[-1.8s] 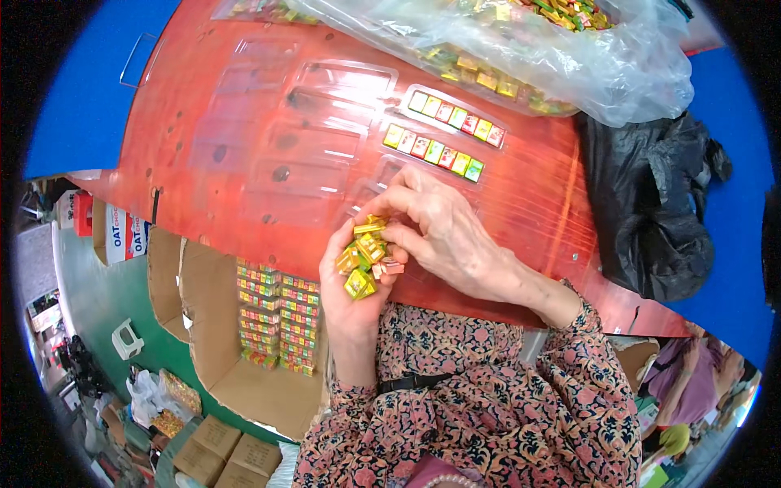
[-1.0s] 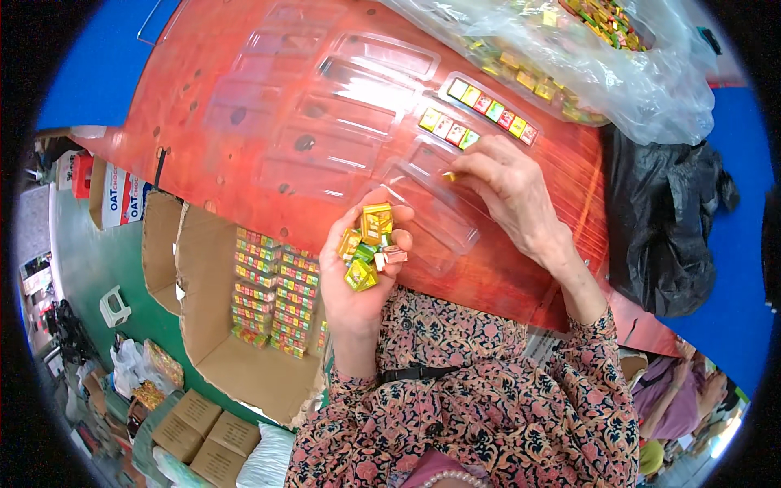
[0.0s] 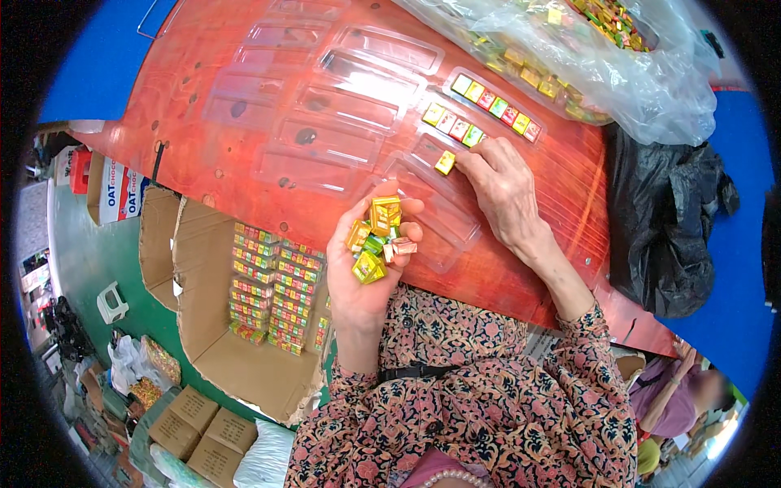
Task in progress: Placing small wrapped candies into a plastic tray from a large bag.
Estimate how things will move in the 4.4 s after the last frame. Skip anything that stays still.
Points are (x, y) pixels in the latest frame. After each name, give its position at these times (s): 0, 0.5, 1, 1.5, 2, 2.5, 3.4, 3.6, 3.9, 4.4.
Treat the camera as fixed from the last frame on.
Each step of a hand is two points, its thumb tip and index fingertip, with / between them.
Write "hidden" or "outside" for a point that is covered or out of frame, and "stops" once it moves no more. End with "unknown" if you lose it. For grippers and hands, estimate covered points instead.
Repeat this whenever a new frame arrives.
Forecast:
handful of wrapped candies: (377, 239) (387, 231) (364, 229) (363, 231) (387, 236) (405, 249) (409, 243) (409, 245) (409, 243) (367, 235)
pink wrapped candy: (404, 246) (438, 252) (441, 258) (442, 259) hidden hidden hidden hidden hidden hidden
left hand: (357, 203)/(391, 181) (362, 197)/(401, 181) (336, 197)/(375, 170) (331, 201)/(375, 171) (356, 203)/(401, 183) (382, 216)/(422, 199) (381, 214)/(418, 194) (380, 216)/(417, 196) (375, 215)/(413, 192) (335, 211)/(365, 183)
right hand: (472, 173)/(465, 161) (448, 209)/(448, 200) (456, 260)/(442, 244) (455, 263)/(452, 249) (573, 155)/(568, 133) (623, 16)/(620, 9) outside outside outside (481, 162)/(480, 143)

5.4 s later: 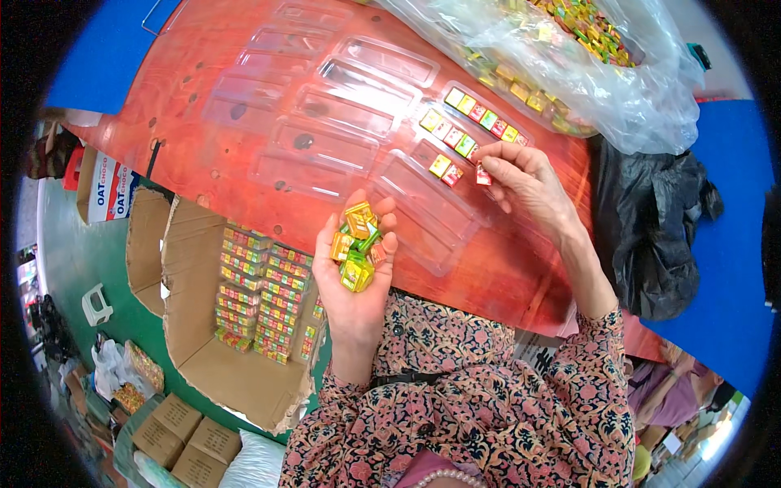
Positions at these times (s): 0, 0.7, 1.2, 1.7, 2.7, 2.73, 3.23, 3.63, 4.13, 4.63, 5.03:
red wrapped candy: (483, 176) (434, 150) (435, 161) hidden hidden hidden (451, 175) stops
green wrapped candy: hidden hidden hidden hidden hidden hidden hidden (441, 139) (429, 148) (427, 163) (437, 170)
right hand: (486, 161)/(476, 161) (447, 151)/(445, 144) (446, 153)/(442, 142) (445, 164)/(442, 156) (442, 189)/(431, 167) (434, 203)/(423, 177) (408, 231)/(399, 209) (456, 142)/(452, 136) (441, 148)/(441, 139) (437, 173)/(435, 149) (445, 169)/(438, 149)

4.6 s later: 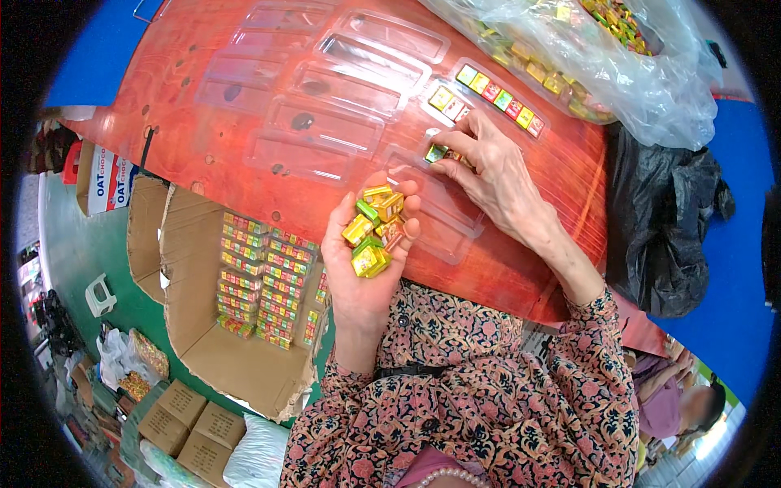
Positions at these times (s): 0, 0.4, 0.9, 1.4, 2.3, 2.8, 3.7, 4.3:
handful of wrapped candies: (375, 229) (376, 228) (377, 229) (375, 231) (388, 227) (395, 244) (405, 231) (404, 232)
pink wrapped candy: hidden hidden (521, 172) (510, 191) hidden hidden hidden hidden
green wrapped candy: hidden hidden hidden hidden (387, 209) (408, 227) (490, 195) (480, 183)
left hand: (342, 198)/(375, 172) (346, 197)/(378, 171) (349, 194)/(385, 173) (344, 200)/(374, 174) (355, 189)/(403, 164) (377, 190)/(421, 175) (368, 189)/(422, 169) (374, 191)/(430, 171)
right hand: (446, 163)/(444, 138) (453, 159)/(447, 139) (530, 174)/(523, 148) (519, 188)/(511, 180) (507, 186)/(490, 182) (428, 240)/(420, 213) (489, 208)/(501, 187) (524, 201)/(534, 188)

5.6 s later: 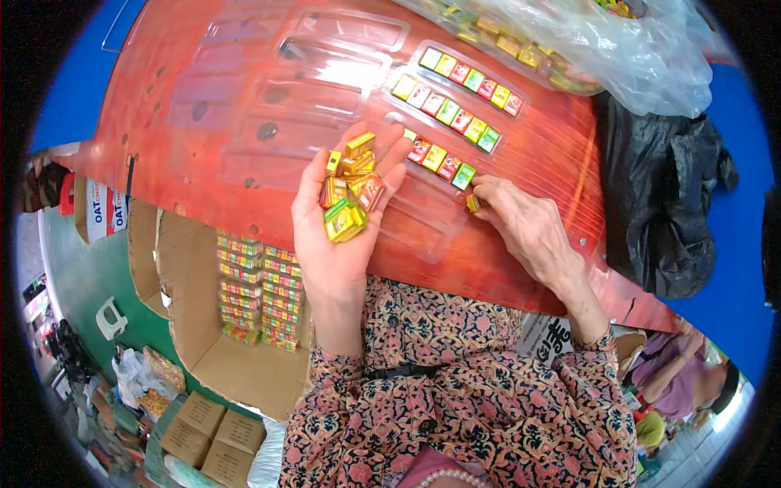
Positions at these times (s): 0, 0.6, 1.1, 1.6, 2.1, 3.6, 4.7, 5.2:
handful of wrapped candies: (350, 187) (354, 185) (356, 186) (357, 186) (352, 188) hidden (331, 220) (329, 220)
pink wrapped candy: hidden hidden hidden hidden hidden hidden (418, 112) (400, 128)
yellow wrapped candy: (472, 203) (480, 187) (472, 178) (472, 186) stops
right hand: (486, 215)/(485, 195) (499, 199)/(491, 182) (484, 191)/(486, 178) (488, 181)/(485, 170) (505, 195)/(476, 159) (476, 159)/(420, 124) (426, 112)/(417, 93) (401, 118)/(406, 106)

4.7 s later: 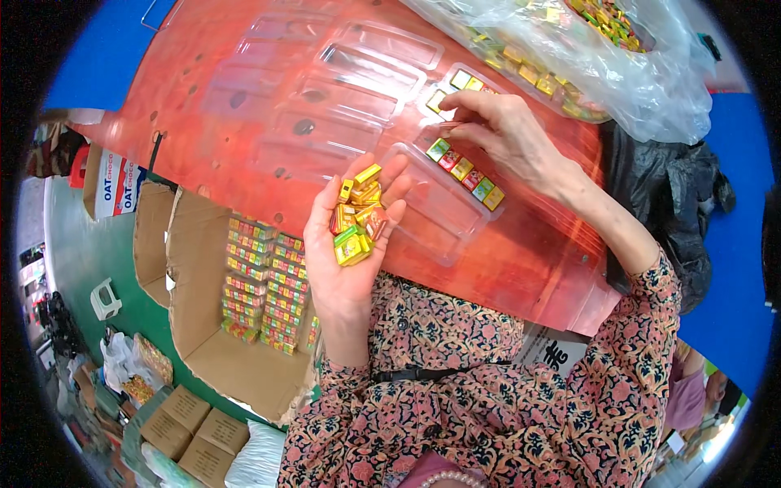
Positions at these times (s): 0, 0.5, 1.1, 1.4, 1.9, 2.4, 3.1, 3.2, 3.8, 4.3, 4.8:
handful of wrapped candies: (359, 215) (356, 216) (379, 220) (379, 231) (357, 232) (349, 248) (376, 255) (383, 251) (393, 256) (352, 238) (369, 222)
pink wrapped candy: (444, 128) (426, 142) stops
yellow wrapped candy: hidden hidden (391, 177) (396, 168) (434, 176) (424, 184) hidden hidden hidden (414, 179) (414, 179)
red wrapped candy: hidden hidden hidden hidden hidden hidden (362, 238) (364, 237) (383, 216) (432, 202) (424, 196)
yellow wrapped candy: hidden hidden hidden hidden hidden hidden hidden hidden (395, 216) (439, 205) (433, 199)
green wrapped candy: hidden hidden hidden hidden (347, 247) (340, 263) (374, 254) (375, 253) (384, 248) (383, 239) (381, 230)
left hand: (327, 181)/(368, 155) (326, 184)/(364, 159) (350, 181)/(389, 157) (352, 192)/(390, 171) (328, 196)/(366, 167) (320, 216)/(356, 188) (406, 252)/(382, 186) (401, 246)/(390, 184) (371, 197)/(415, 184) (343, 203)/(362, 194) (386, 191)/(395, 182)
right hand: (452, 128)/(446, 111) (429, 132)/(434, 122) (412, 174)/(405, 156) (411, 176)/(401, 160) (445, 174)/(443, 158) (432, 185)/(436, 176) (385, 234)/(378, 210) (392, 228)/(383, 211) (409, 225)/(399, 205) (453, 204)/(453, 196) (459, 202)/(449, 192)

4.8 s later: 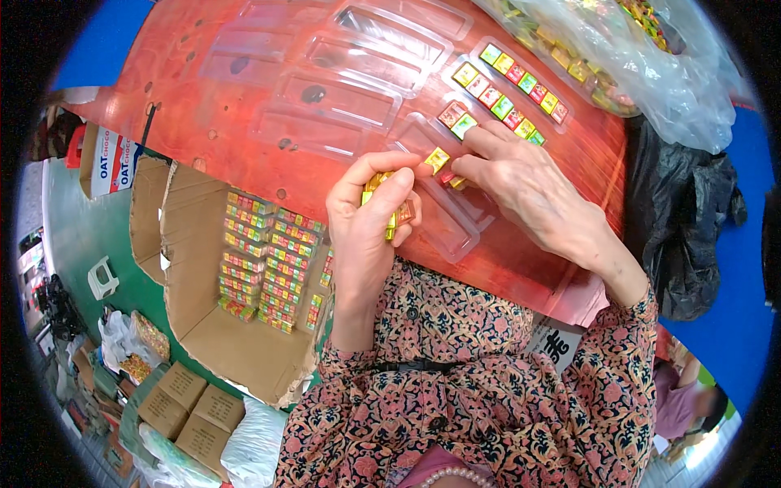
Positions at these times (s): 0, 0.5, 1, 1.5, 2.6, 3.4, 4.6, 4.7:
handful of wrapped candies: (386, 204) (405, 198) (402, 191) (400, 194) (390, 196) (395, 200) (382, 187) (381, 186)
green wrapped candy: (398, 214) (396, 204) (387, 197) (378, 190) (357, 227) (358, 244) (463, 195) (463, 195)
yellow wrapped candy: hidden hidden hidden hidden hidden (399, 253) (507, 211) (510, 208)
left hand: (407, 170)/(416, 160) (436, 181)/(443, 172) (422, 164)/(431, 156) (350, 137)/(437, 138) (316, 172)/(409, 155) (324, 182)/(402, 168) (411, 163)/(420, 149) (409, 161)/(418, 148)
right hand: (485, 187)/(474, 174) (483, 190)/(473, 170) (491, 196)/(491, 180) (481, 187)/(484, 180) (415, 245)/(393, 209) (373, 238)/(374, 222) (490, 177)/(485, 188) (497, 171)/(487, 187)

